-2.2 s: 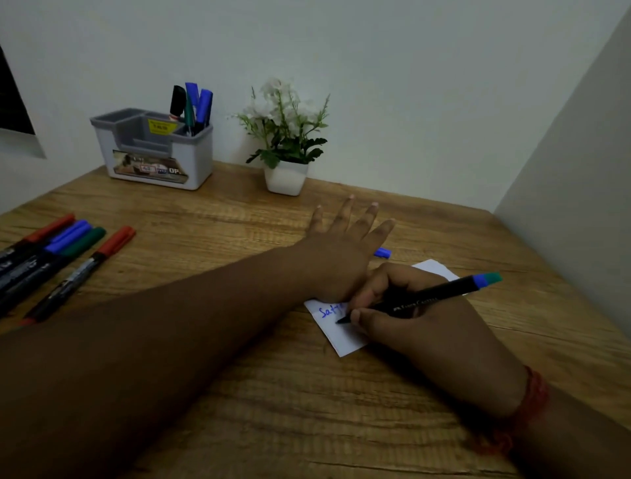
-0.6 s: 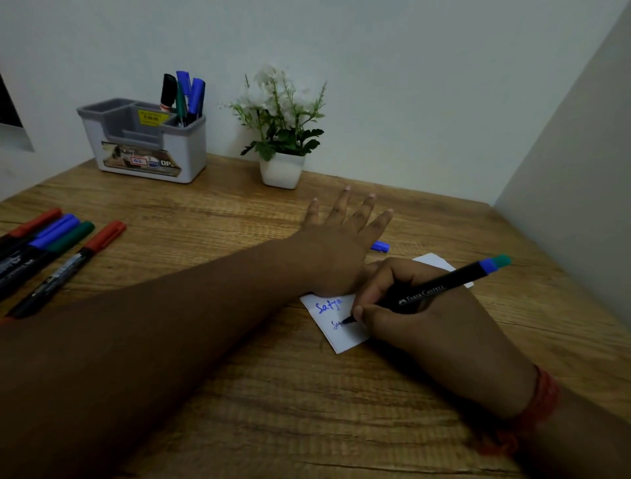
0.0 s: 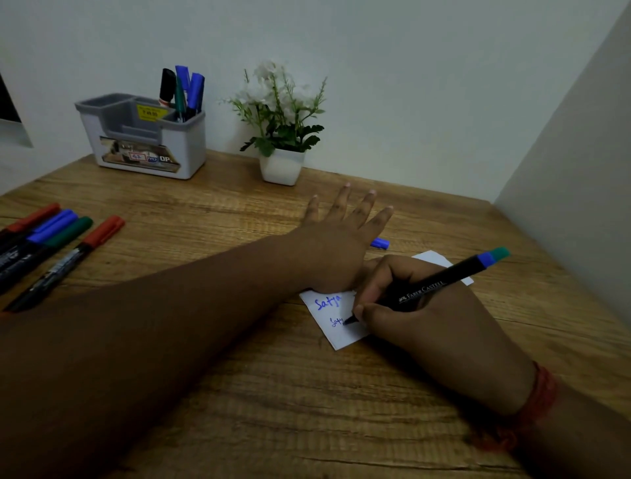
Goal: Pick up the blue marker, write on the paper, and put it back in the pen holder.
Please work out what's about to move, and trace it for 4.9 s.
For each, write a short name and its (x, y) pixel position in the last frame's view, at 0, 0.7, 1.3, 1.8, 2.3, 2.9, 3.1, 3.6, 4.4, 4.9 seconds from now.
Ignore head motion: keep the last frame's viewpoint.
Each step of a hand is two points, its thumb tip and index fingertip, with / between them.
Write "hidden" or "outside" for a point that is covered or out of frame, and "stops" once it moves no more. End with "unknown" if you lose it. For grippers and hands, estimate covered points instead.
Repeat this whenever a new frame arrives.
black marker with blue band: (428, 286) (478, 256) (484, 212) (467, 222) (485, 216) (473, 219) (459, 220) (460, 178) (222, 70) (152, 83)
blue marker cap: (380, 244) (380, 244) (380, 244) (382, 235) (389, 212) (398, 218) (403, 221) (415, 194) hidden hidden
left hand: (381, 265)/(390, 205) (391, 250)/(389, 196) (372, 243)/(374, 206) (371, 230)/(379, 228) (376, 208)/(389, 205) (391, 215)/(403, 212) (393, 218)/(406, 213) (412, 195)/(416, 184) (114, 140)/(90, 83) (95, 158)/(61, 71)
right hand: (361, 312)/(362, 313) (390, 262)/(398, 268) (432, 212)/(437, 208) (428, 217)/(422, 216) (444, 210)/(436, 207) (433, 216)/(446, 214) (427, 218)/(429, 218) (445, 161)/(420, 183) (235, 94)/(250, 102) (160, 61)/(167, 56)

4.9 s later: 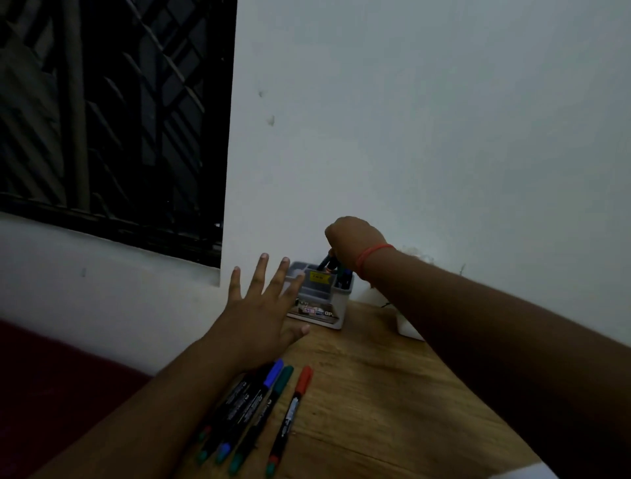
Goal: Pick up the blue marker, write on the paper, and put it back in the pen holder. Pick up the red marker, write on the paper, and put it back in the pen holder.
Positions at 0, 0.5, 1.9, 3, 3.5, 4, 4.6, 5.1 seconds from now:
black marker with red band: (289, 419) (289, 419) (436, 376) (620, 447) outside outside outside hidden
red marker cap: (303, 379) (303, 379) (397, 362) (573, 428) (517, 409) (534, 420) (552, 431) (552, 431)
left hand: (308, 323)/(300, 267) (315, 337)/(315, 283) (387, 361)/(400, 355) (554, 417)/(554, 426) (514, 416)/(505, 399) (535, 411)/(514, 374) (573, 461)/(540, 382) unknown
right hand: (338, 248)/(342, 244) (346, 240)/(332, 230) (478, 412)/(464, 372) (588, 437)/(592, 440) (625, 436)/outside (618, 448)/(611, 444) outside unknown

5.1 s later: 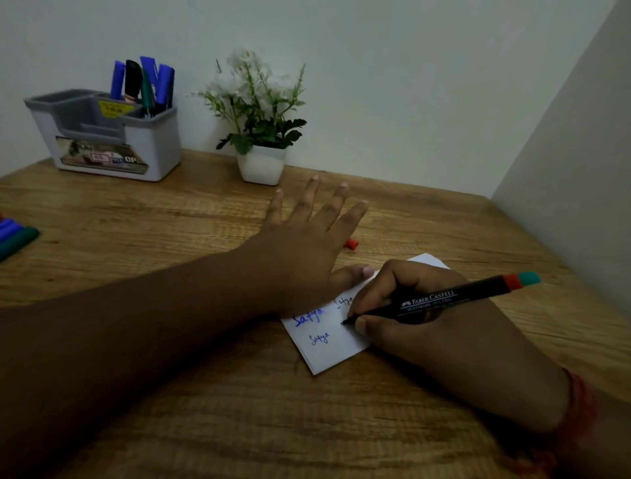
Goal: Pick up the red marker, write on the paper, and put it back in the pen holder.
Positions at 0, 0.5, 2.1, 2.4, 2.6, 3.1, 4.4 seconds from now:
black marker with red band: hidden hidden (453, 294) (452, 295) (452, 291) (496, 263) (454, 227)
red marker cap: (352, 244) (352, 244) (352, 244) (352, 244) (352, 244) (352, 244) (337, 251)

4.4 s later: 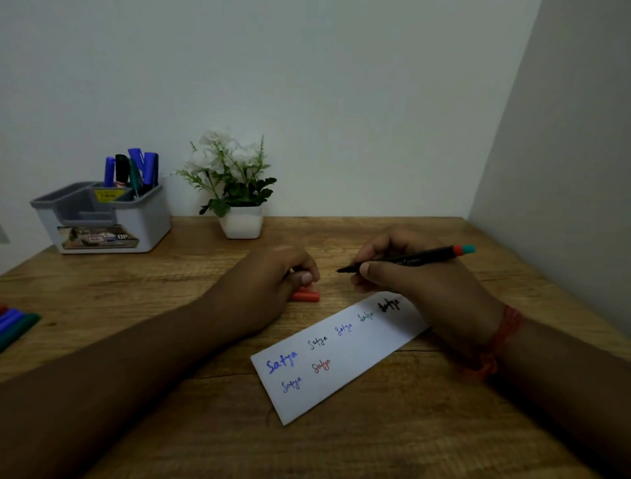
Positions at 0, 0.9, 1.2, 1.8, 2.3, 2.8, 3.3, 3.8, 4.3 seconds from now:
black marker with red band: (408, 260) (410, 261) (404, 264) (384, 261) (381, 212) (209, 179) (90, 162) hidden hidden
red marker cap: (306, 296) (323, 272) (327, 275) (338, 262) (348, 252) (218, 202) (161, 193) (107, 185) (57, 178)
left hand: (310, 277)/(321, 279) (320, 268)/(331, 269) (323, 270)/(334, 270) (339, 268)/(345, 275) (312, 250)/(297, 192) (140, 196)/(113, 126) (27, 233)/outside (32, 238)/(3, 180) (14, 313)/(64, 277)
right hand: (365, 269)/(362, 264) (364, 268)/(359, 263) (356, 272)/(357, 266) (340, 277)/(353, 271) (367, 212)/(356, 227) (218, 210)/(225, 203) (110, 156)/(107, 146) (97, 149)/(90, 144) (105, 185)/(73, 172)

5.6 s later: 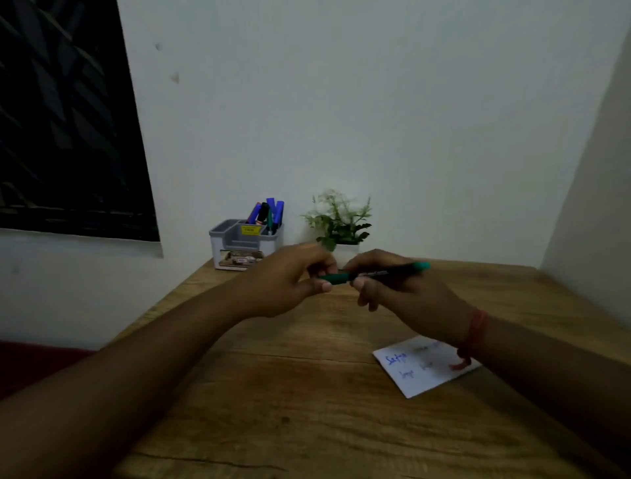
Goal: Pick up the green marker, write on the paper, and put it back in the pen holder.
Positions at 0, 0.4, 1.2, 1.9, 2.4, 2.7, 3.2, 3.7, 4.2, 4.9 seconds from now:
black marker with green band: (375, 273) (477, 292) (504, 286) (515, 288) (501, 333) (500, 335) (499, 335) (500, 331) (501, 329) (503, 328)
green marker cap: (334, 278) (425, 290) (406, 303) (416, 312) stops
left hand: (333, 285)/(337, 278) (426, 296)/(428, 297) (406, 311)/(404, 302) (425, 305)/(411, 264) (436, 329)/(429, 279) stops
right hand: (356, 280)/(348, 269) (440, 295)/(441, 293) (459, 286)/(463, 287) (455, 295)/(459, 290) (449, 351)/(448, 348) (446, 354)/(448, 351) (447, 357)/(448, 353) (449, 352)/(452, 351) (449, 350)/(451, 350) (451, 347)/(454, 348)

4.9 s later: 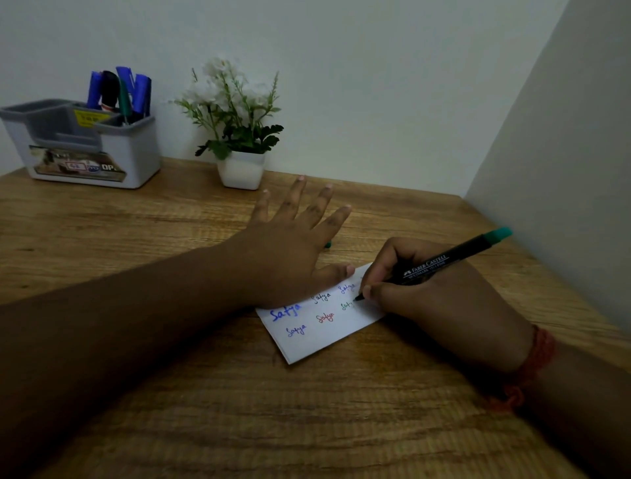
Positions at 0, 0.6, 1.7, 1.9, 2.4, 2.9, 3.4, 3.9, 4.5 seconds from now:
black marker with green band: (434, 265) (463, 244) (447, 240) (448, 241) (438, 244) (439, 238) (431, 240) (433, 196) (225, 125)
green marker cap: (327, 244) (327, 244) (333, 231) (344, 235) (350, 239) (352, 237) (362, 240) (400, 236) (248, 181)
left hand: (351, 267)/(349, 201) (352, 253)/(348, 193) (331, 237)/(342, 224) (343, 242)/(350, 229) (355, 249)/(354, 238) (359, 247)/(357, 235) (370, 246)/(372, 243) (367, 232)/(362, 166) (120, 154)/(107, 72)
right hand: (365, 289)/(367, 291) (387, 257)/(389, 259) (394, 236)/(390, 227) (394, 237)/(390, 230) (384, 245)/(394, 240) (386, 236)/(395, 236) (378, 242)/(391, 248) (423, 190)/(399, 209) (231, 160)/(237, 151)

